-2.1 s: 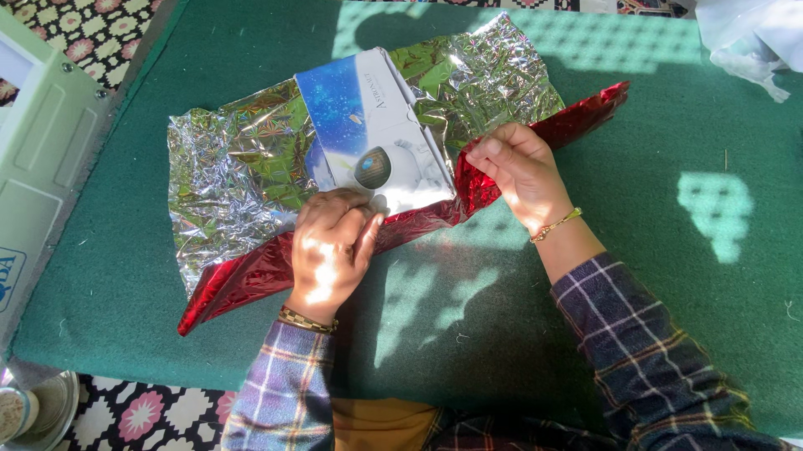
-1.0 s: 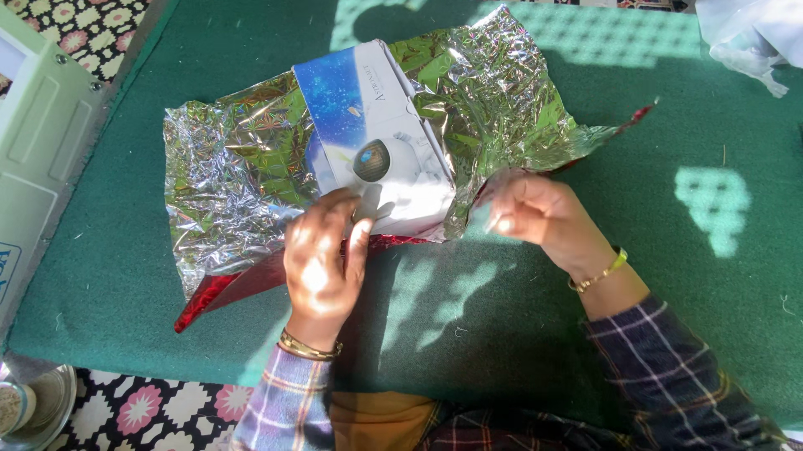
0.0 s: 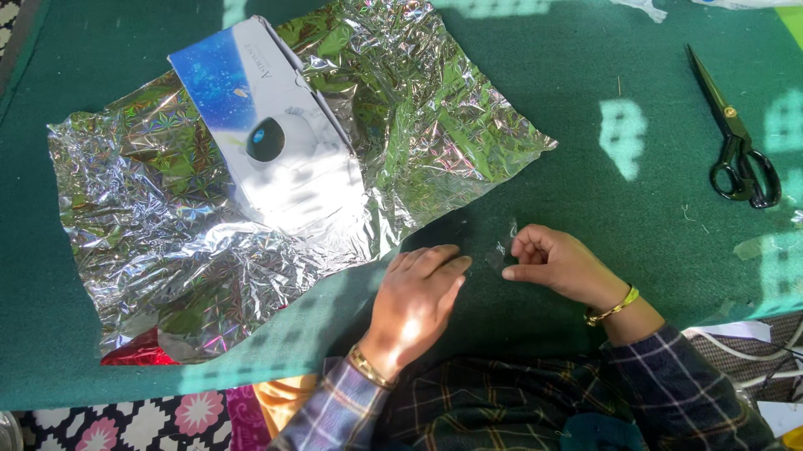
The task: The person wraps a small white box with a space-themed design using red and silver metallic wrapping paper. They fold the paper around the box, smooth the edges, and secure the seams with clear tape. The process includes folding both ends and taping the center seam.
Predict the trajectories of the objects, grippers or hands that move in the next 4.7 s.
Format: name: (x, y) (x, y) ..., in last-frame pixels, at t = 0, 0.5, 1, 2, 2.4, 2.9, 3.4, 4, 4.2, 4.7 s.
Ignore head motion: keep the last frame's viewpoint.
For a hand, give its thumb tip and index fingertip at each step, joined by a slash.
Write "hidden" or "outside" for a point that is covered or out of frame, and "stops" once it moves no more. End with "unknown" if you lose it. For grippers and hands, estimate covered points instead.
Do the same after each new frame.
white and blue space-themed box: (266, 123) (266, 123) (266, 123) (266, 123) (266, 123) (258, 139) (259, 138) (283, 136) (283, 135) (266, 131)
piece of clear tape: (506, 246) (509, 253) (510, 249) (516, 268) stops
left hand: (460, 282)/(465, 262) (476, 287)/(501, 269) (478, 287)/(502, 264) (438, 297)/(444, 259) (285, 308)/(275, 258) (256, 191)/(252, 184) (349, 225)/(299, 186) (428, 178)/(343, 162) (364, 195)/(292, 164) (218, 193)/(176, 170)
right hand: (508, 275)/(517, 260) (527, 281)/(545, 277) (532, 237)/(533, 247) (553, 210)/(550, 206) (399, 188)/(404, 164) (336, 186)/(334, 154) (361, 121)/(345, 95) (345, 71)/(319, 61) (347, 78)/(337, 50) (343, 146)/(338, 95)

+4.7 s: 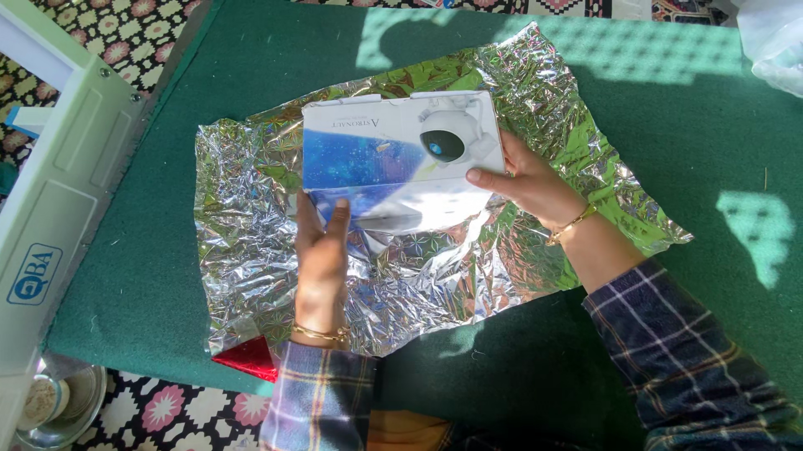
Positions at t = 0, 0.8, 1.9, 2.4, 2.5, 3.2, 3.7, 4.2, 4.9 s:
white and blue space-themed box: (403, 153) (406, 151) (397, 104) stops
red and silver metallic wrapping paper: (408, 210) (408, 210) (414, 220) (409, 214) (408, 208) (398, 161) stops
left hand: (346, 201)/(310, 172) (365, 248)/(328, 201) (354, 347)/(360, 321) (292, 287)/(297, 279) (281, 264)/(285, 254) (263, 165)/(257, 163) (273, 176)/(263, 175) (263, 180)/(253, 181) (169, 220)/(170, 222)
right hand: (470, 178)/(469, 126) (484, 140)/(483, 106) (544, 266)/(535, 251) (556, 184)/(561, 176) (552, 163)/(555, 157) (534, 102)/(542, 101) (520, 117)/(529, 112) (518, 103)/(526, 101) (520, 105)/(534, 92)

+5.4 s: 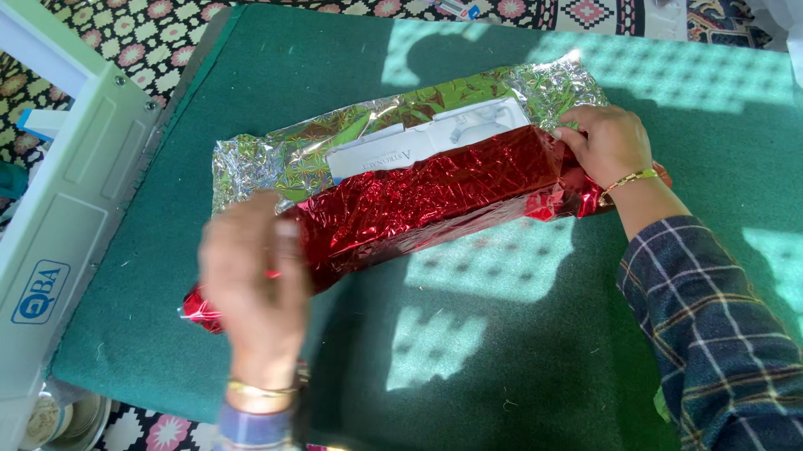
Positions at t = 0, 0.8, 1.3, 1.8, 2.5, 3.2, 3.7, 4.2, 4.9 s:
white and blue space-themed box: (429, 143) (429, 143) (429, 143) (429, 143) (409, 148) (413, 156) stops
red and silver metallic wrapping paper: (420, 190) (422, 192) (424, 194) (424, 190) (420, 193) (423, 202) (423, 205) (420, 205) (428, 205)
left hand: (285, 236)/(273, 210) (438, 246)/(410, 188) (426, 237)/(406, 188) (387, 210)/(392, 180) (384, 202)/(392, 185) (378, 208)/(393, 188) (378, 209)/(395, 190) (378, 194)/(393, 181) (348, 136)/(339, 116)
right hand: (558, 131)/(564, 123) (600, 104)/(610, 88) (492, 188)/(483, 145) (499, 163)/(489, 127) (432, 140)/(433, 115) (442, 144)/(437, 130) (408, 195)/(420, 130) (405, 203)/(408, 148) (409, 198)/(412, 146)

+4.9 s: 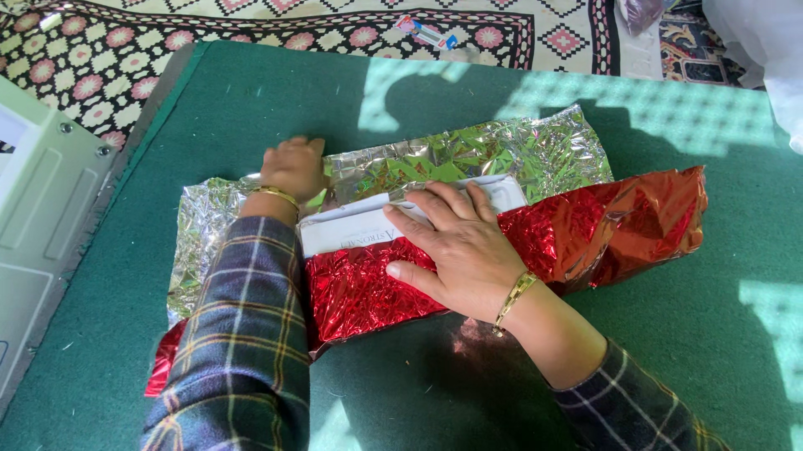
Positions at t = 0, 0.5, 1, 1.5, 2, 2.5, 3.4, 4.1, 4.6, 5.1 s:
red and silver metallic wrapping paper: (414, 257) (416, 264) (409, 269) (409, 274) (408, 274) (410, 271) (413, 255) (422, 260) stops
left hand: (328, 177)/(317, 154) (325, 182)/(320, 160) (314, 230)/(325, 220) (377, 265)/(350, 208) (372, 249)/(356, 223) (375, 235)/(368, 212) (377, 233)/(366, 207) (376, 237)/(363, 219) (377, 237)/(364, 229) (374, 237)/(361, 233)
right hand: (393, 269)/(395, 208) (393, 269)/(396, 208) (394, 269)/(395, 209) (393, 259)/(395, 205) (393, 259)/(404, 184) (390, 269)/(391, 144) (434, 188)/(425, 169) (514, 195)/(496, 197) (539, 212)/(509, 208) (550, 212)/(524, 203)

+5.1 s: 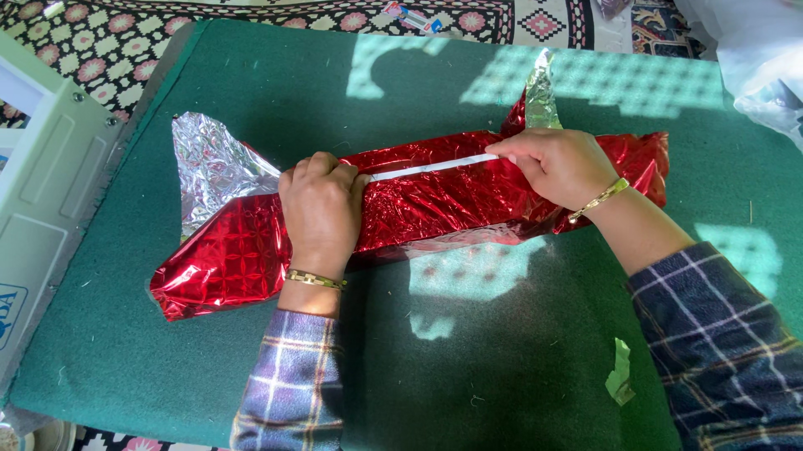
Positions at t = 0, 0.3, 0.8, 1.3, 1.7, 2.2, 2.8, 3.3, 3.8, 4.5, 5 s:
red and silver metallic wrapping paper: (412, 198) (407, 202) (399, 204) (396, 207) (391, 208) stops
left hand: (366, 176)/(355, 173) (366, 177)/(355, 177) (369, 173)/(353, 185) (344, 198)/(334, 193) (318, 194)/(302, 186) (259, 213)/(237, 202) (231, 225)/(208, 228) (281, 192)/(299, 152) (277, 189)/(284, 180) (206, 219)/(202, 223) (158, 247)/(143, 241)
right hand: (516, 157)/(495, 149) (475, 138)/(470, 125) (407, 185)/(410, 147) (406, 177)/(414, 161) stops

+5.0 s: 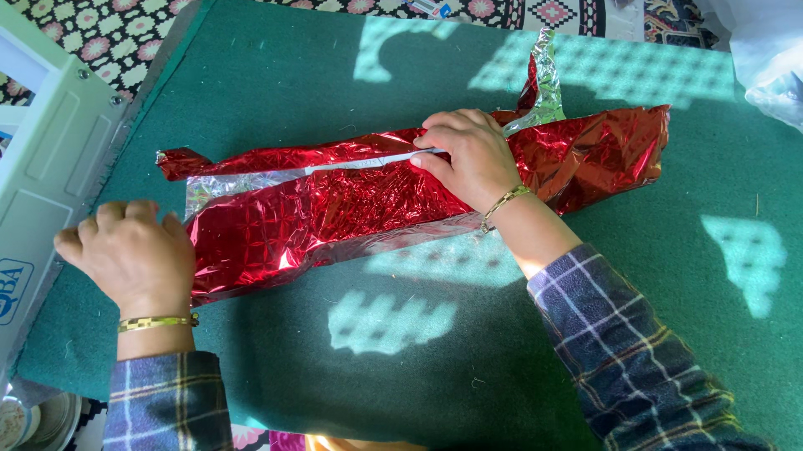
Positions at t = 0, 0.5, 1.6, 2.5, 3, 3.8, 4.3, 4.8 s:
red and silver metallic wrapping paper: (394, 192) (399, 193) (411, 185) (402, 182) stops
left hand: (164, 224)/(150, 217) (410, 162)/(419, 122) (405, 159)/(409, 145) (403, 155)/(405, 141) (400, 156)/(402, 141) (397, 155)/(399, 139) (395, 149)/(399, 135) (398, 147)/(401, 135)
right hand: (415, 160)/(422, 147) (425, 156)/(424, 140) (556, 150)/(531, 115) (599, 128)/(607, 90) (626, 114)/(626, 101) (634, 170)/(631, 170) (679, 227)/(675, 221) (611, 316)/(631, 320)

